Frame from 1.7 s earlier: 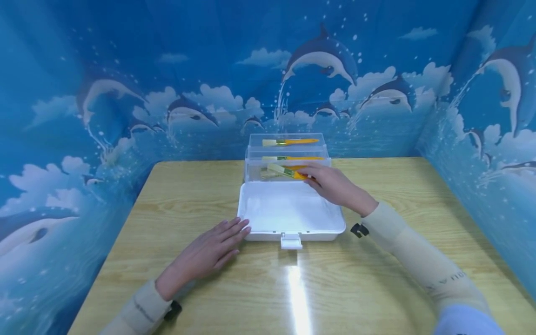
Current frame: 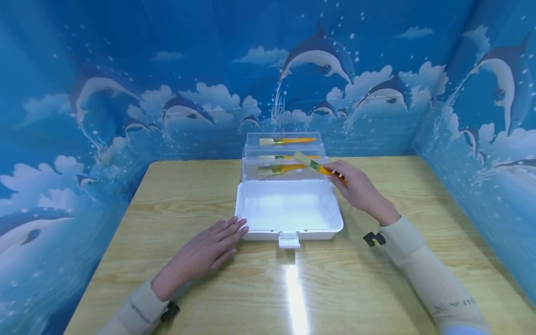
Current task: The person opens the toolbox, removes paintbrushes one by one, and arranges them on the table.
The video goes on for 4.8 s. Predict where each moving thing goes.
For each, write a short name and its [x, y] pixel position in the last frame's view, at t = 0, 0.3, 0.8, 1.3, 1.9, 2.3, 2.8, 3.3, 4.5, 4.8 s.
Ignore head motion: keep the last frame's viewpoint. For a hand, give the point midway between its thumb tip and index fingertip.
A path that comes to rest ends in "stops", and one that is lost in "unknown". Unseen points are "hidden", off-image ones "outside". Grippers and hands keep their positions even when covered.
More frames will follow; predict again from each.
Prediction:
medium paintbrush with orange handle: [321, 168] [325, 169] [334, 168] [341, 170] [344, 171] [348, 171] [349, 175] [349, 179] [348, 191] [348, 192]
right hand: [325, 172] [329, 173] [337, 171] [342, 172] [346, 174] [351, 175] [351, 177] [350, 181] [348, 192] [348, 193]

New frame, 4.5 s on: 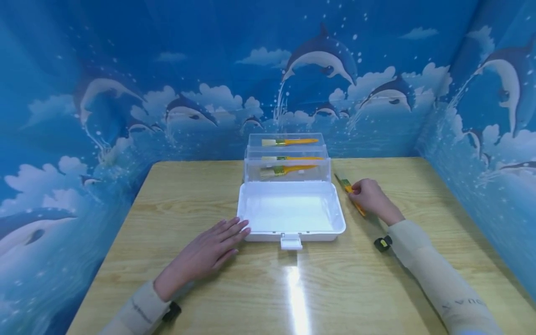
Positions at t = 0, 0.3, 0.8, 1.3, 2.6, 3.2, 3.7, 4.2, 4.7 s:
medium paintbrush with orange handle: [350, 193] [349, 193] [346, 193] [345, 193] [341, 194] [342, 202] stops
right hand: [351, 193] [351, 194] [349, 194] [349, 197] [346, 197] [349, 191] [351, 183] [344, 183] [328, 186]

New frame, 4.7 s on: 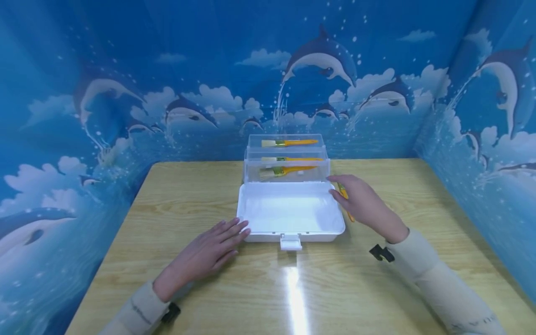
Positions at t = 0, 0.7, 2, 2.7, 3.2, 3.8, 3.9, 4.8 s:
wide paintbrush with orange handle: [287, 170] [287, 170] [287, 170] [290, 176] [293, 183] [292, 184] stops
right hand: [327, 187] [308, 184] [294, 177] [294, 182] [296, 186] [295, 185] stops

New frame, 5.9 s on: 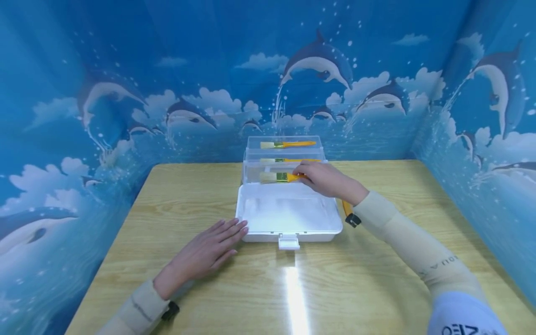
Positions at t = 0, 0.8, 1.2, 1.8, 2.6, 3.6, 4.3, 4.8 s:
wide paintbrush with orange handle: [291, 177] [297, 174] [300, 173] [305, 173] [315, 171] [328, 174] [339, 175] [346, 175]
right hand: [295, 180] [300, 178] [304, 177] [309, 176] [318, 174] [329, 177] [340, 177] [348, 177]

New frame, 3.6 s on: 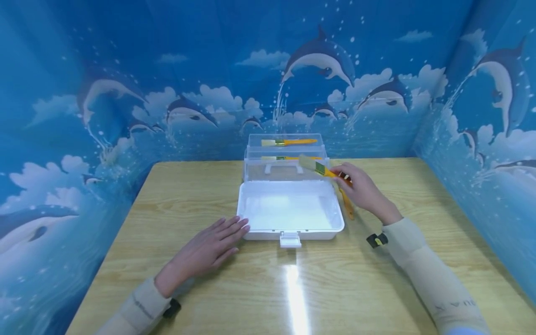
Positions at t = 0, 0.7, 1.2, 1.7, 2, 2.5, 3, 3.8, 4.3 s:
wide paintbrush with orange handle: [329, 172] [340, 173] [347, 173] [353, 174] [355, 174] [359, 176] [363, 179] [363, 184] [364, 186]
right hand: [331, 176] [341, 175] [349, 175] [356, 177] [358, 177] [361, 179] [366, 182] [367, 188] [368, 191]

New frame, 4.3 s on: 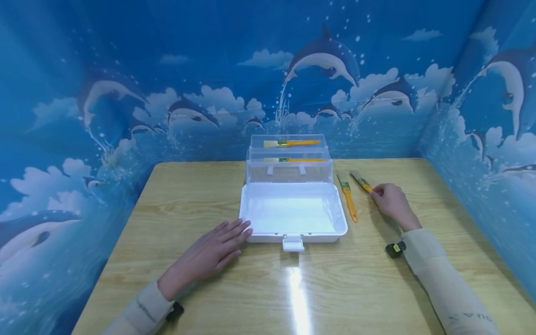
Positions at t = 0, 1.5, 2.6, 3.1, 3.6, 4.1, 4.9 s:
wide paintbrush with orange handle: [368, 188] [365, 199] [361, 203] [359, 210] stops
right hand: [372, 193] [365, 202] [364, 200] [368, 190] [355, 183] [337, 168] [311, 156]

